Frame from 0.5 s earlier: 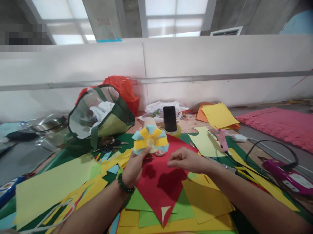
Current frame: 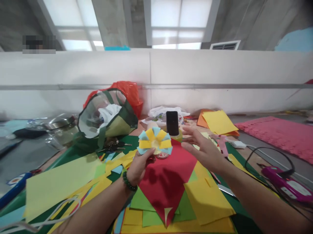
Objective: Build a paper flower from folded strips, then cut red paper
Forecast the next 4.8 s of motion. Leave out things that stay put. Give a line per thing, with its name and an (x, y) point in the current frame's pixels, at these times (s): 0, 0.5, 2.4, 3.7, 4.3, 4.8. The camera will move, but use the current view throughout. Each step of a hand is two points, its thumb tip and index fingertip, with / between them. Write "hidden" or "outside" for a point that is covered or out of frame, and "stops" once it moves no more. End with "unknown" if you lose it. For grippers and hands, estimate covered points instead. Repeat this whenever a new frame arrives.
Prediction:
yellow and blue paper flower: (155, 142) (173, 156) (174, 170) stops
left hand: (157, 148)/(153, 150) (157, 159)/(160, 151) (165, 126)/(163, 120) (167, 129)/(164, 120) (168, 129)/(164, 121) (166, 127)/(160, 118)
right hand: (181, 142)/(181, 129) (175, 156)/(171, 142) (173, 123)/(173, 121) (170, 121)/(172, 119) (174, 122)/(173, 121) (186, 130)/(185, 131)

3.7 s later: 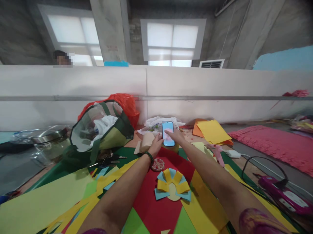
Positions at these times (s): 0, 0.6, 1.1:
right hand: (167, 131)/(168, 129) (170, 132)/(170, 132) (182, 141)/(182, 142)

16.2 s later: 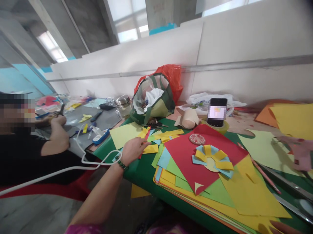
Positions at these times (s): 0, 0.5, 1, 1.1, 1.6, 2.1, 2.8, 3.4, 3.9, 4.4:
green paper strip: hidden hidden (150, 124) (151, 118) (183, 127) (232, 142) (215, 149) (218, 138) (227, 144) (230, 149)
red paper strip: (147, 135) (143, 143) (143, 141) (145, 141) (158, 139) (156, 136) stops
left hand: (148, 143)/(146, 143) (147, 140)/(148, 136) (148, 126)/(149, 127) (150, 120)/(153, 118) (153, 109)/(152, 102) (232, 143)/(229, 130) (229, 146)/(227, 151) (223, 139)/(226, 140) (237, 147)/(234, 153) (239, 151)/(232, 157)

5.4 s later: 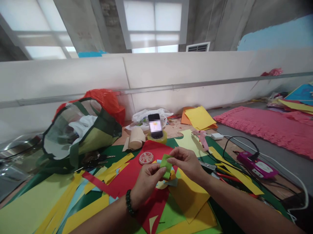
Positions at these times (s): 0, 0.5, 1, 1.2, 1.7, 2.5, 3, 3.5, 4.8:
left hand: (170, 167)/(171, 175) (170, 167)/(170, 175) (169, 167)/(169, 172) (170, 167)/(168, 173) (170, 169)/(168, 176) (172, 177)/(173, 185) (171, 174)/(172, 184) (169, 171)/(168, 179) (163, 165)/(162, 171)
right hand: (165, 161)/(170, 158) (166, 160)/(170, 159) (167, 158)/(171, 157) (167, 158)/(170, 156) (167, 161)/(171, 155) (165, 166)/(169, 162) (164, 168)/(168, 163) (165, 165)/(170, 161) (162, 136)/(158, 129)

